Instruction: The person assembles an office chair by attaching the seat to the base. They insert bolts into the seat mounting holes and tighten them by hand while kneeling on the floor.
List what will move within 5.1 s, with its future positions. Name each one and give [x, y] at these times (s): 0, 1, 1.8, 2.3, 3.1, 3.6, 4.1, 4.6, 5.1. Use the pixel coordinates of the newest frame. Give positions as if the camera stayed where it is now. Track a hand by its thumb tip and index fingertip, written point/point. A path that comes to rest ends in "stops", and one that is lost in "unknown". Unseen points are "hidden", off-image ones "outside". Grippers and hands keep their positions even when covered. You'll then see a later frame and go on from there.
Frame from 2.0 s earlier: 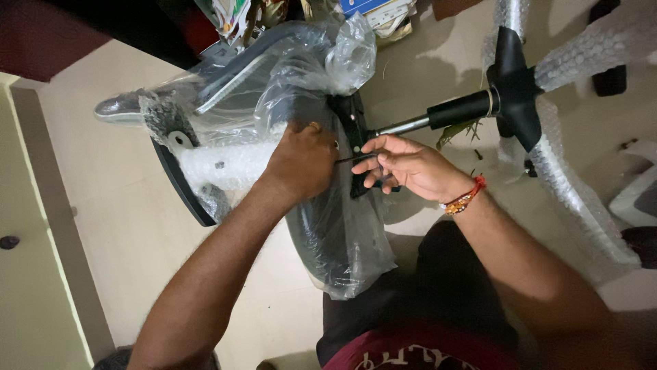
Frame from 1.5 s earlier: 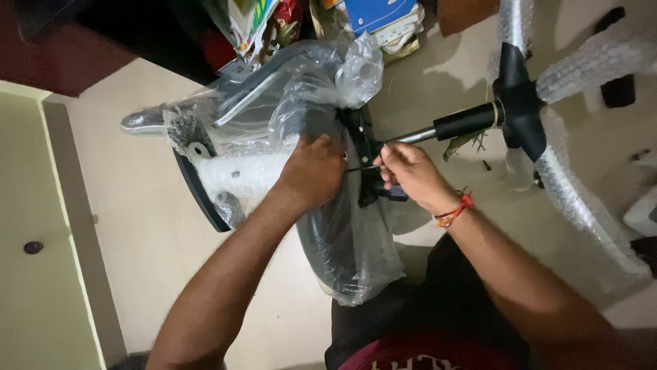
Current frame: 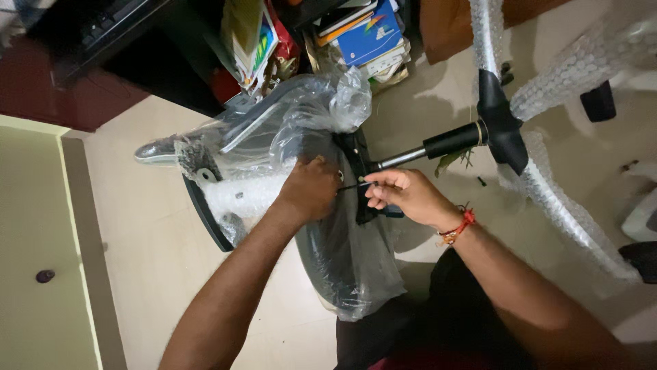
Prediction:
black Allen key: [357, 186] [360, 183] [351, 188] [344, 189] [342, 186] [339, 189] [346, 189] [351, 190] [356, 187]
left hand: [328, 193]/[331, 189] [321, 202]/[322, 169] [293, 220]/[266, 212] [256, 187]/[272, 175] [258, 187]/[280, 179] [262, 187]/[283, 183] [265, 190]/[285, 187] [285, 217]/[268, 222] [355, 221]/[356, 208]
right hand: [376, 190]/[366, 181] [369, 181]/[363, 172] [364, 193]/[370, 187] [352, 194]/[365, 191] [347, 186]/[353, 185] [345, 193]/[345, 188] [351, 191]/[357, 191] [352, 192]/[359, 188] [363, 188]/[358, 181]

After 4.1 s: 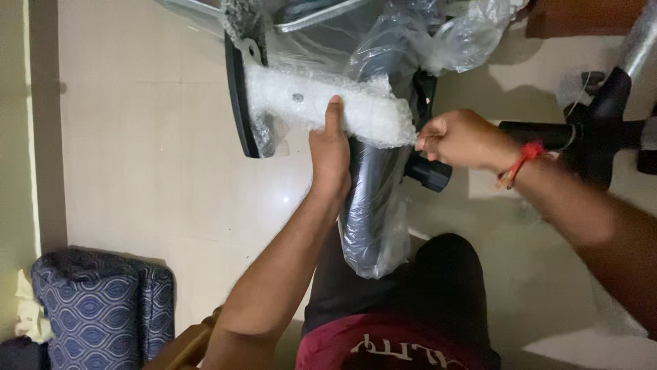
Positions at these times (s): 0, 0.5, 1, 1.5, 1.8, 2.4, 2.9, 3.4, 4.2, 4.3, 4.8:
bubble-wrapped white armrest with black pad: [306, 101] [309, 101] [309, 101] [315, 93] [317, 92] [321, 88] [319, 89] [308, 90] [309, 97] [308, 97] [313, 101]
black Allen key: [422, 140] [421, 143] [427, 142] [429, 135] [427, 136] [441, 136] [434, 138] [433, 134] [437, 136] [439, 135] [464, 131]
left hand: [334, 100]/[350, 107] [348, 143]/[319, 139] [425, 180]/[431, 166] [417, 138]/[423, 133] [421, 136]/[427, 133] [421, 137]/[429, 128] [419, 137]/[426, 126] [341, 157]/[341, 110] [334, 105]/[360, 77] [333, 106]/[360, 76] [333, 109]/[360, 83]
right hand: [420, 143]/[423, 147] [423, 145]/[429, 144] [436, 146]/[431, 136] [434, 143]/[439, 134] [431, 139]/[436, 131] [452, 135]/[454, 136] [461, 148]/[441, 132] [456, 135]/[445, 128] [451, 132]/[443, 133] [452, 132]/[445, 128] [459, 133]/[446, 133]

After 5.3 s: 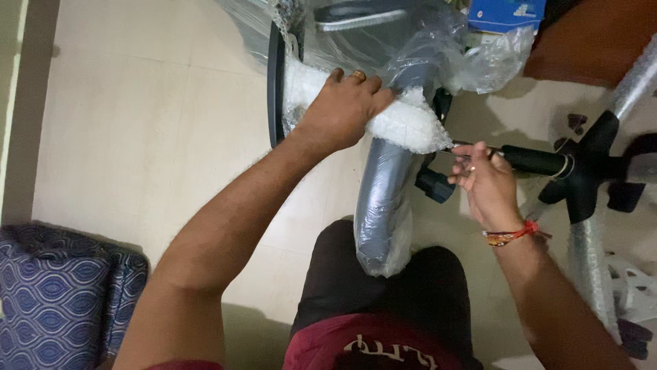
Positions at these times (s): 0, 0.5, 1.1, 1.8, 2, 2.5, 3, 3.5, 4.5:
bubble-wrapped white armrest with black pad: [339, 101] [336, 101] [334, 102] [335, 100] [333, 101] [332, 98] [333, 91] [344, 75] [349, 76]
black Allen key: [472, 152] [459, 151] [453, 152] [443, 151] [439, 151] [446, 150] [452, 153] [444, 136] hidden
left hand: [359, 112]/[385, 93] [359, 112]/[385, 91] [354, 113]/[381, 94] [354, 112]/[380, 91] [352, 114]/[384, 90] [353, 115]/[378, 93] [354, 111]/[382, 85] [368, 100]/[394, 73] [367, 99]/[394, 72]
right hand: [475, 146]/[458, 151] [469, 147]/[469, 139] [463, 156]/[464, 171] [451, 153]/[452, 147] [447, 156]/[446, 148] [456, 156]/[445, 145] [457, 159]/[449, 149] [451, 143]/[447, 136] [443, 134]/[447, 136]

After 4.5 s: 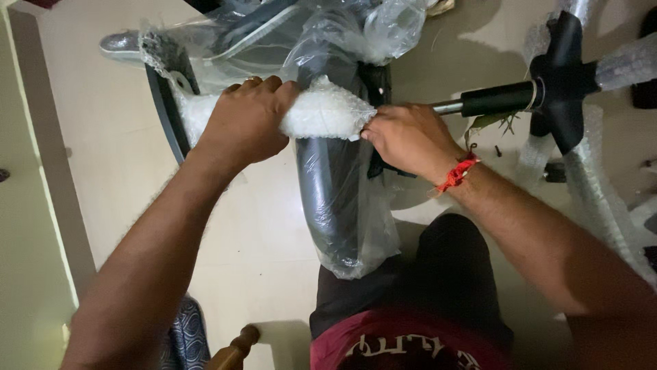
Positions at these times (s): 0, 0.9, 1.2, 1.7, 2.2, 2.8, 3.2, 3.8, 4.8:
bubble-wrapped white armrest with black pad: [244, 115] [258, 107] [258, 102] [261, 99] [260, 109] [249, 112] [245, 114] [245, 114] [245, 121]
black Allen key: hidden hidden hidden [365, 129] [362, 134] [376, 130] [376, 129] [361, 135] [360, 141]
left hand: [274, 128]/[290, 92] [284, 127]/[295, 88] [289, 128]/[295, 91] [286, 126]/[293, 87] [329, 152]/[324, 72] [337, 145]/[345, 96] [338, 146]/[342, 97] [333, 149]/[332, 88] [328, 155]/[331, 95]

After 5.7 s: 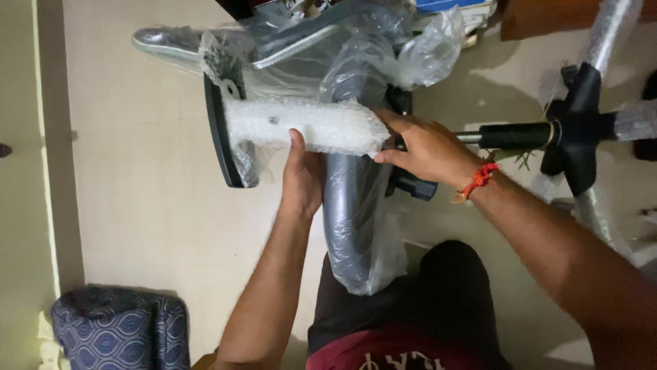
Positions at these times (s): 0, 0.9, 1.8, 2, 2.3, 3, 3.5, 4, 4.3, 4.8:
bubble-wrapped white armrest with black pad: [283, 122] [285, 121] [293, 133] [291, 138] [293, 137] [294, 134] [296, 131] stops
left hand: [287, 130]/[322, 112] [282, 112]/[311, 101] [304, 132]/[322, 118] [303, 137]/[321, 120] [301, 132]/[316, 120] [296, 129]/[312, 120] [298, 126]/[315, 118] stops
right hand: [377, 158]/[375, 107] [379, 165]/[382, 113] [397, 160]/[391, 125] [404, 156]/[405, 146] [407, 156]/[405, 149] [403, 159]/[405, 154] [408, 160]/[412, 157] [405, 157]/[408, 160] [400, 162]/[410, 157] [402, 155]/[415, 156]

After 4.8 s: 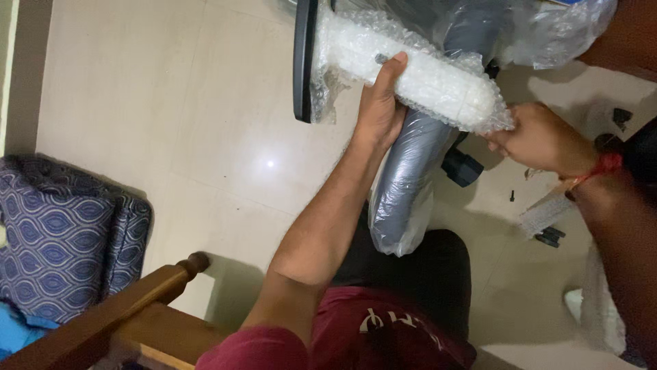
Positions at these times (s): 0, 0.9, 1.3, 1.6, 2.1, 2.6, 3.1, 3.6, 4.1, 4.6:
bubble-wrapped white armrest with black pad: [386, 63] [391, 75] [390, 67] [378, 63] [382, 62] stops
black Allen key: hidden hidden hidden hidden [500, 121] [504, 120] [503, 121] [485, 119] [500, 118] [507, 124]
left hand: [398, 58]/[411, 55] [406, 70]/[411, 61] [402, 60]/[408, 54] [393, 55]/[401, 50] [394, 55]/[396, 43] [395, 47]/[397, 39] stops
right hand: [483, 131]/[491, 137] [498, 131]/[504, 128] [494, 132]/[500, 128] [488, 130]/[498, 129] [506, 129]/[510, 128] [512, 128]/[513, 124] [510, 130]/[511, 128] [492, 119]/[488, 126] [504, 125]/[507, 118] [513, 130]/[507, 116]

